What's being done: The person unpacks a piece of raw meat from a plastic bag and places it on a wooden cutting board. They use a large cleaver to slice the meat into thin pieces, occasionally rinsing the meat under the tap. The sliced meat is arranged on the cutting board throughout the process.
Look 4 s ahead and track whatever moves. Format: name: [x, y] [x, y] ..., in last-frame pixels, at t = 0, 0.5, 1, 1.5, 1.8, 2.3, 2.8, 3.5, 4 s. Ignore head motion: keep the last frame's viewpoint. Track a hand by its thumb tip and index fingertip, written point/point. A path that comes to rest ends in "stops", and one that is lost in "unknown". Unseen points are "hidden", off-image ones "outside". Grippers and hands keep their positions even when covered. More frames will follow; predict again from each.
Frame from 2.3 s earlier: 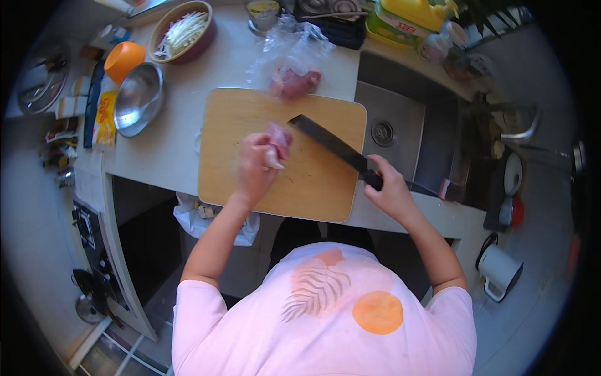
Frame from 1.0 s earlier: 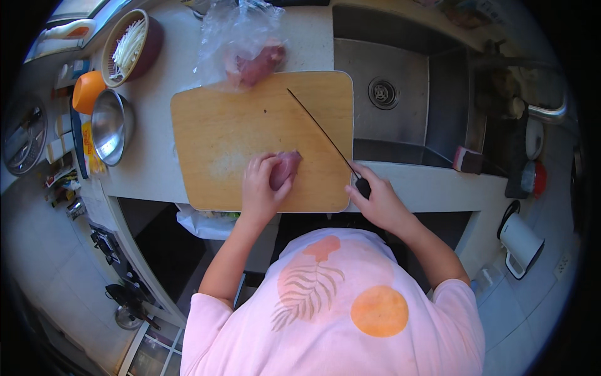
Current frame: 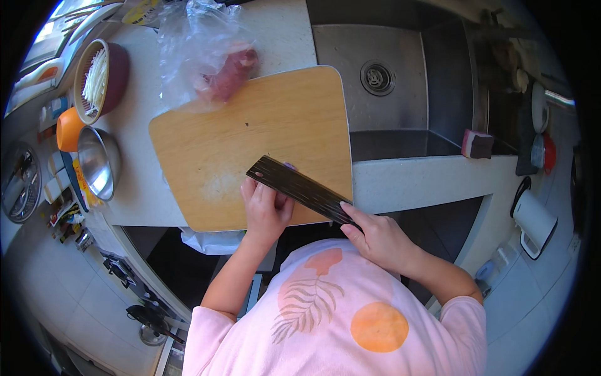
black cleaver: [300, 190] [255, 170] [290, 199] [293, 198] [281, 191] [266, 181] [274, 180] [276, 179] [259, 160]
chunk of raw meat: [283, 196] [279, 195] [281, 176] [282, 175] [284, 175] [283, 175] [279, 199] [279, 199] [277, 192]
left hand: [287, 194]/[287, 170] [289, 192]/[281, 174] [296, 189]/[288, 177] [292, 189]/[288, 177] [292, 190]/[284, 178] [294, 189]/[285, 176] [294, 189]/[287, 176] [293, 187]/[284, 175] [288, 190]/[277, 180]
right hand: [343, 230]/[346, 205] [304, 199]/[306, 178] [340, 242]/[345, 211] [340, 242]/[348, 208] [326, 233]/[334, 203] [313, 225]/[319, 195] [319, 217]/[324, 191] [320, 219]/[324, 193] [305, 196]/[309, 179]

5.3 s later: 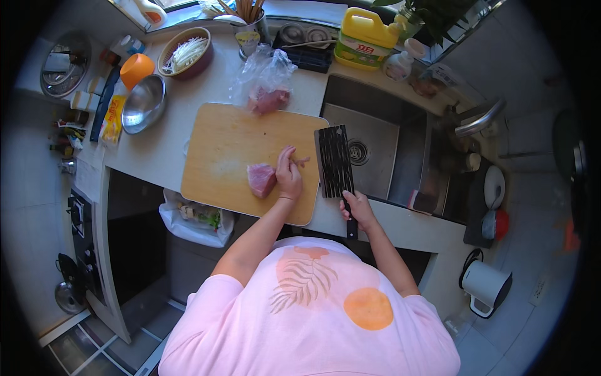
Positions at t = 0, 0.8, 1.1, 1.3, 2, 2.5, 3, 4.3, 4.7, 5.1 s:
black cleaver: [335, 164] [273, 168] [205, 201] [203, 197] [213, 184] [282, 155] [319, 157] [294, 157] [300, 157] [302, 158]
chunk of raw meat: [261, 180] [261, 180] [261, 180] [261, 180] [261, 180] [261, 180] [261, 180] [266, 172] [261, 171] [270, 165]
stainless steel bowl: [144, 103] [144, 103] [144, 103] [144, 103] [144, 103] [144, 103] [159, 117] [161, 127] stops
left hand: [290, 162]/[293, 148] [254, 168]/[254, 157] [193, 206]/[193, 203] [197, 215]/[197, 212] [208, 203]/[206, 195] [177, 169]/[180, 167] [169, 137]/[171, 136] [263, 178]/[253, 168] [261, 178]/[246, 169] [260, 171]/[246, 160]
right hand: [344, 190]/[343, 199] [291, 199]/[295, 205] [228, 216]/[235, 222] [223, 211]/[230, 216] [231, 207]/[237, 213] [292, 197]/[298, 196] [327, 196]/[332, 197] [309, 195]/[310, 178] [302, 203]/[305, 188] [304, 204]/[305, 199]

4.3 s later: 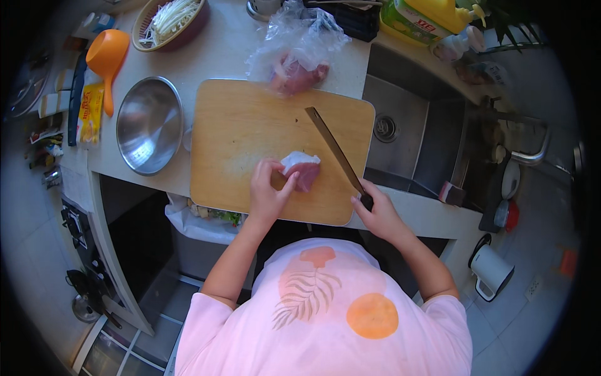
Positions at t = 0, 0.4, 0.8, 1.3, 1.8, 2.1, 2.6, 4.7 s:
black cleaver: [335, 151] [344, 154] [347, 155] [360, 145] [320, 167] [334, 160] [353, 142] [267, 153]
chunk of raw meat: [300, 170] [294, 169] [306, 161] [302, 154] [301, 163] [304, 163] [307, 160] [280, 173]
left hand: [296, 176]/[283, 164] [294, 177]/[274, 166] [293, 169]/[273, 155] [305, 177]/[290, 154] [297, 170]/[288, 157] [298, 175]/[300, 145] [303, 173]/[306, 147] [287, 178]/[279, 172]
right hand: [354, 200]/[355, 178] [351, 215]/[351, 193] [354, 216]/[352, 206] [361, 207]/[360, 190] [352, 223]/[350, 196] [359, 219]/[358, 190] [367, 209]/[368, 188] [304, 188]/[307, 192]

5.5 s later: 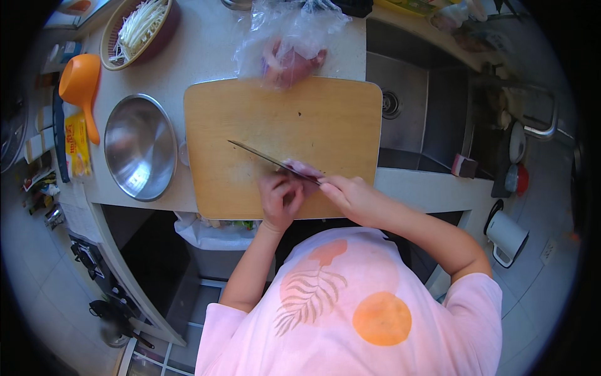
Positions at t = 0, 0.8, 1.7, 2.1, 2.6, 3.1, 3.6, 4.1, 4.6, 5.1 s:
black cleaver: [274, 162] [310, 188] [287, 177] [290, 136] [307, 161] [267, 149] [259, 146] [286, 154] [283, 153] [246, 145]
chunk of raw meat: [296, 179] [296, 190] [288, 188] [302, 167] [302, 173] [294, 177] [294, 176] [301, 173] [303, 177] [297, 177]
left hand: [300, 185]/[291, 182] [305, 191]/[295, 179] [303, 187]/[288, 174] [302, 174]/[296, 169] [308, 174]/[303, 159] [302, 174]/[296, 158] [304, 172]/[297, 158] [306, 169]/[300, 158] [306, 170]/[302, 159] [302, 173]/[298, 164]
right hand: [323, 184]/[322, 182] [352, 220]/[352, 211] [325, 200]/[323, 190] [331, 167]/[328, 168] [354, 189]/[353, 181] [312, 174]/[313, 160] [307, 171]/[309, 159] [328, 172]/[329, 166] [327, 172]/[328, 167] [298, 164]/[299, 160]

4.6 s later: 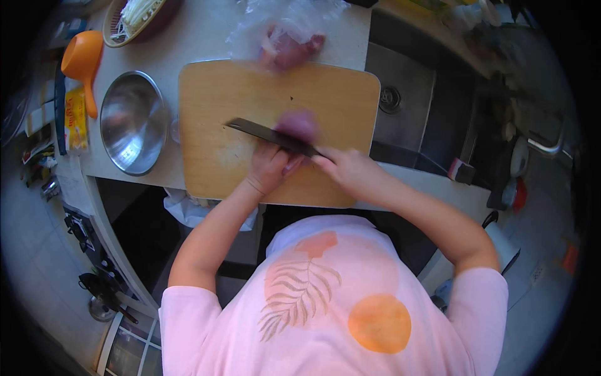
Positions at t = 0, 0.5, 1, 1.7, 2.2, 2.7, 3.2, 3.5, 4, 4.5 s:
black cleaver: [270, 136] [235, 126] [286, 142] [271, 141] [281, 144] [303, 107] [303, 162] [314, 172] [322, 136] [321, 165]
chunk of raw meat: [291, 163] [286, 163] [299, 158] [296, 159] [295, 160] [293, 151] [298, 151] [299, 150] [298, 143] [300, 143]
thin slice of raw meat: hidden hidden [292, 130] [292, 130] [292, 130] [313, 100] stops
left hand: [294, 156]/[291, 145] [291, 159]/[287, 149] [294, 154]/[290, 144] [291, 155]/[289, 147] [295, 162]/[291, 153] [295, 168]/[281, 153] [301, 163]/[288, 153] [306, 160]/[292, 152] [303, 150]/[293, 141] [304, 150]/[294, 144]
right hand: [313, 159]/[316, 154] [285, 149]/[288, 145] [322, 164]/[322, 156] [313, 159]/[311, 152] [320, 165]/[323, 160] [341, 170]/[338, 146] [356, 209]/[355, 188] [366, 212]/[367, 188] [347, 182]/[344, 173] [362, 212]/[361, 196]

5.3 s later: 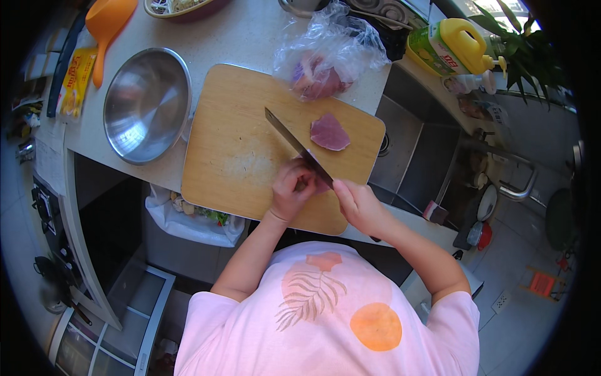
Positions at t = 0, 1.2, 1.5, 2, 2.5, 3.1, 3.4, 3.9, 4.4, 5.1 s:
black cleaver: [300, 148] [309, 166] [290, 146] [314, 179] [299, 139] [312, 184] [300, 167] [306, 177] [284, 150] [309, 182]
chunk of raw meat: [312, 178] [307, 172] [305, 169] [305, 172] [305, 174] [292, 184] [292, 185] [297, 189] [294, 192] [297, 193]
left hand: [310, 176]/[306, 171] [307, 184]/[302, 167] [308, 185]/[302, 169] [307, 184]/[300, 169] [311, 185]/[303, 171] [299, 187]/[299, 170] [298, 187]/[299, 171] [300, 186]/[302, 173] [297, 194]/[301, 180] [298, 195]/[299, 181]
right hand: [335, 184]/[330, 187] [339, 208]/[332, 201] [325, 191]/[320, 185] [344, 220]/[340, 217] [332, 183]/[324, 178] [340, 226]/[338, 215] [325, 208]/[325, 201] [332, 211]/[330, 206] [322, 194]/[318, 188] [338, 227]/[338, 210]

